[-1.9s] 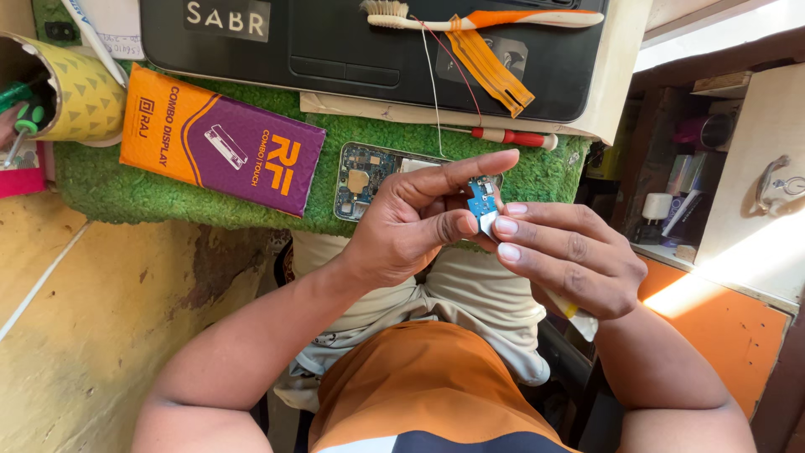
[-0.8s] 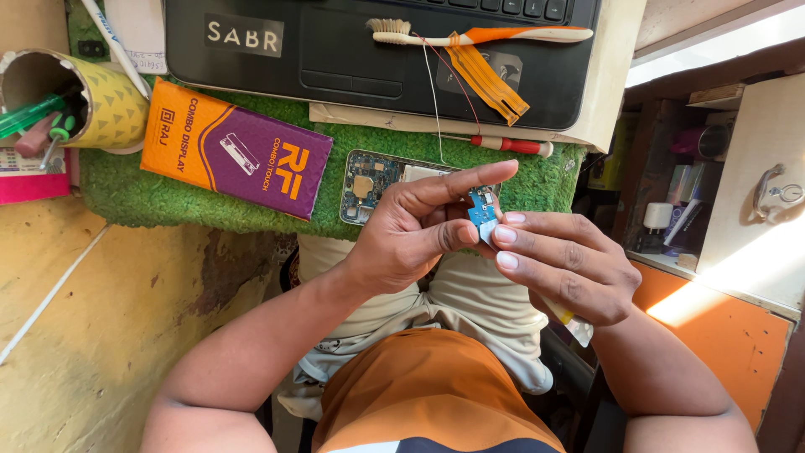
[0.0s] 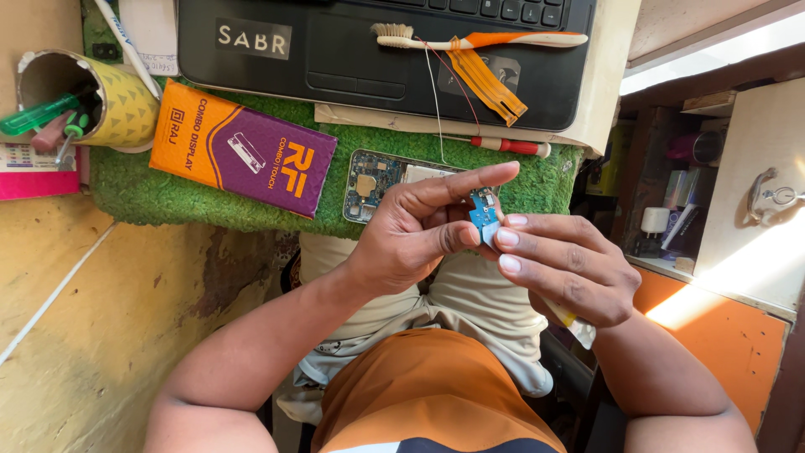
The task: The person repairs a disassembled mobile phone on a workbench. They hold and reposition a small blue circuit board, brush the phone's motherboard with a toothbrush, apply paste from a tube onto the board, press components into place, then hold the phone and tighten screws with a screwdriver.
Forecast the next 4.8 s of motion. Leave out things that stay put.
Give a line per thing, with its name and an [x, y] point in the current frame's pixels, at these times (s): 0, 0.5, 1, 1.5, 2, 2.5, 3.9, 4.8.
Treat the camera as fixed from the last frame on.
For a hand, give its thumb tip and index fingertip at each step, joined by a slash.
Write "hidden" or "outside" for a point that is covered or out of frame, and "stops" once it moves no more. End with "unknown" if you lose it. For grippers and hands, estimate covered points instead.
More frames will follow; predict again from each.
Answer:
small blue circuit board: [483, 214] [484, 220] [479, 216] [472, 232] [474, 235] [474, 232] [480, 235] [479, 235]
left hand: [472, 234]/[499, 175] [475, 242]/[500, 181] [481, 241]/[488, 178] [476, 245]/[474, 209] [478, 249]/[479, 214] [478, 245]/[476, 209] [486, 249]/[484, 212] [486, 248]/[484, 212]
right hand: [496, 256]/[505, 254] [501, 262]/[507, 261] [517, 250]/[516, 248] [502, 259]/[505, 256] [503, 264]/[508, 258] [507, 257]/[506, 257] [515, 261]/[515, 255] [514, 259]/[513, 255]

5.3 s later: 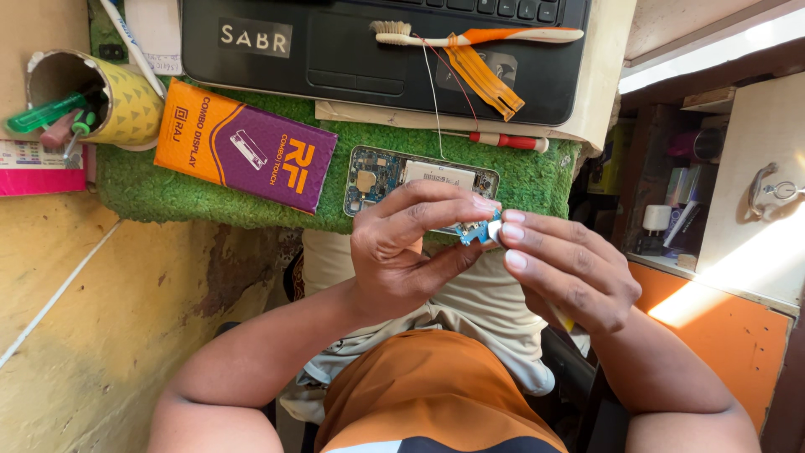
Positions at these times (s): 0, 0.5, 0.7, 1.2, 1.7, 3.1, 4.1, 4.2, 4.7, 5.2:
small blue circuit board: [478, 230] [484, 219] [489, 212] [495, 238] [474, 228] [445, 195] [452, 192] stops
yellow and white paste tube: [543, 287] [551, 285] [551, 285] [547, 281] [539, 273] [544, 239] [502, 235] [505, 235] [507, 234] [500, 237]
left hand: [484, 245]/[481, 207] [488, 246]/[487, 184] [487, 245]/[496, 173] [486, 256]/[515, 191] [453, 210]/[516, 184] [451, 205]/[443, 182] [430, 202]/[442, 181] stops
right hand: [513, 255]/[514, 248] [521, 249]/[526, 241] [515, 253]/[521, 243] [501, 258]/[513, 246] [511, 245]/[506, 237] [517, 204]/[512, 195] [483, 225]/[473, 204] [481, 227]/[472, 205] [481, 226]/[477, 202] [474, 221]/[469, 203]

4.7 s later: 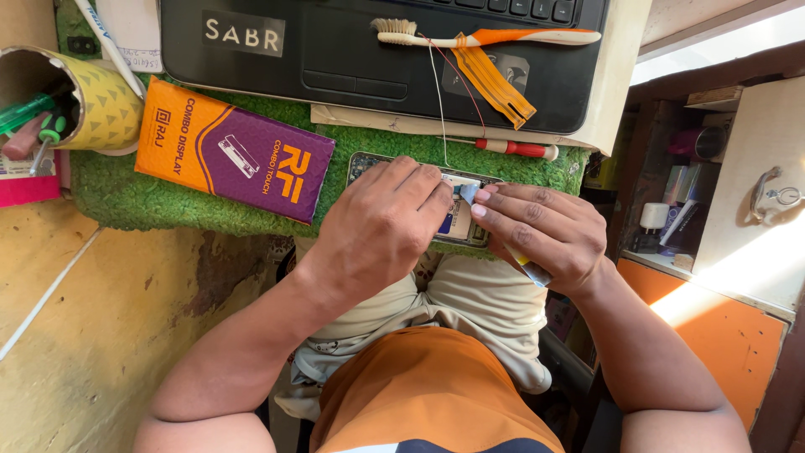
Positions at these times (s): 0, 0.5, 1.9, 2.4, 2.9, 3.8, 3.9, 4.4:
right hand: [482, 230]/[478, 206] [475, 225]/[470, 207] [484, 223]/[480, 207] [486, 216]/[479, 204] stops

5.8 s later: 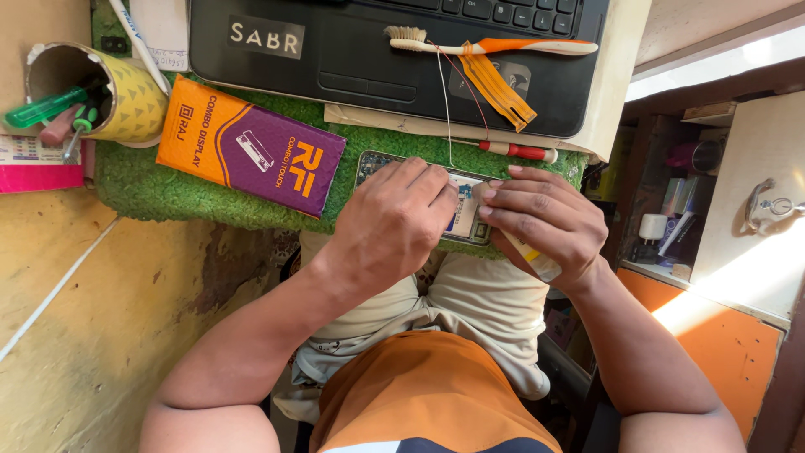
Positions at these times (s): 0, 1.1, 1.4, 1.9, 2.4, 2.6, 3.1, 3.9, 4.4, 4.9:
yellow and white paste tube: [519, 237] [517, 236] [515, 238] [515, 240] [512, 249] [515, 246] [513, 248] [508, 249] [509, 247] [548, 241]
right hand: [488, 216]/[486, 206] [489, 214]/[486, 205] [488, 217]/[485, 206] [487, 215]/[485, 205] [478, 234]/[476, 218] [482, 224]/[481, 212] [482, 227]/[480, 214] [478, 237]/[475, 219] [478, 236]/[474, 218] [511, 200]/[514, 194]

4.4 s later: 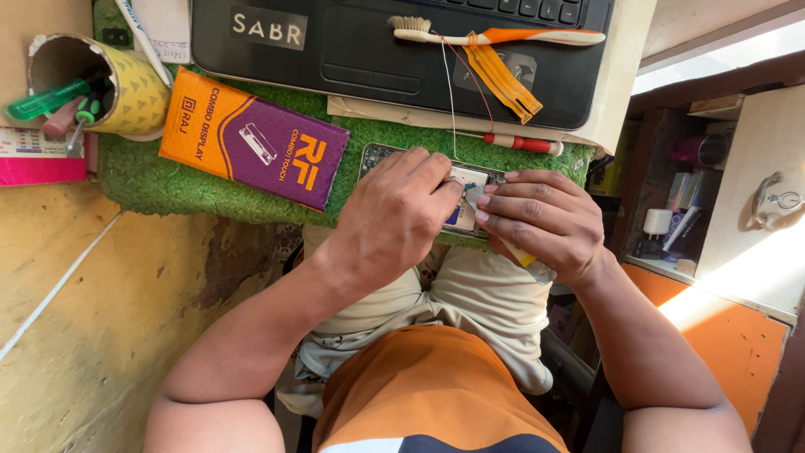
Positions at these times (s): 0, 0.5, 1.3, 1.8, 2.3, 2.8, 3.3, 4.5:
yellow and white paste tube: [513, 242] [552, 235] [483, 145] stops
orange and white toothbrush: [498, 35] [498, 35] [498, 35] [497, 31] [558, 28] [557, 225] [556, 211] [550, 198]
left hand: [440, 200]/[450, 187] [440, 202]/[452, 189] [441, 202]/[444, 200] [444, 196]/[453, 189] [441, 202]/[440, 205] [434, 245]/[437, 199] [434, 253]/[438, 211] [428, 252]/[449, 195]
right hand: [482, 231]/[478, 213] [515, 194]/[519, 188] [529, 149]/[535, 137] [541, 65]/[527, 39] [592, 47]/[591, 37] [566, 226]/[551, 201] [559, 215]/[552, 197] [558, 199]/[540, 190]

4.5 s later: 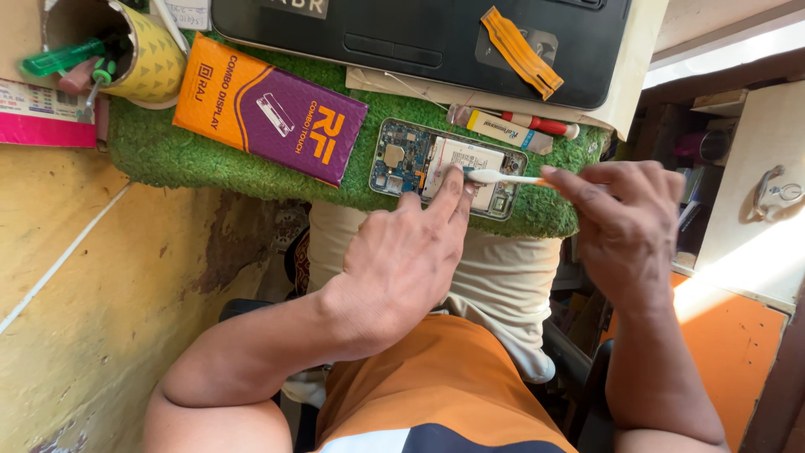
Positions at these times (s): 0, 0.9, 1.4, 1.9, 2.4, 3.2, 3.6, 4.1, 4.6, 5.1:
orange and white toothbrush: [560, 184] [565, 175] [550, 179] [553, 181] [542, 182] [534, 207] [511, 238] [509, 243] [512, 246] [566, 225]
left hand: [436, 237]/[458, 180] [437, 238]/[457, 183] [432, 238]/[454, 184] [430, 235]/[457, 178] [430, 232]/[452, 178] [481, 246]/[460, 174] [475, 224]/[461, 176] [478, 227]/[461, 182] stops
right hand: [566, 187]/[549, 177] [568, 173]/[549, 164] [556, 177]/[542, 170] [557, 182]/[545, 170] [551, 179]/[539, 168] [533, 217]/[524, 192] [505, 241]/[507, 211] [506, 243]/[511, 214] [512, 248]/[516, 222] [559, 231]/[567, 203]

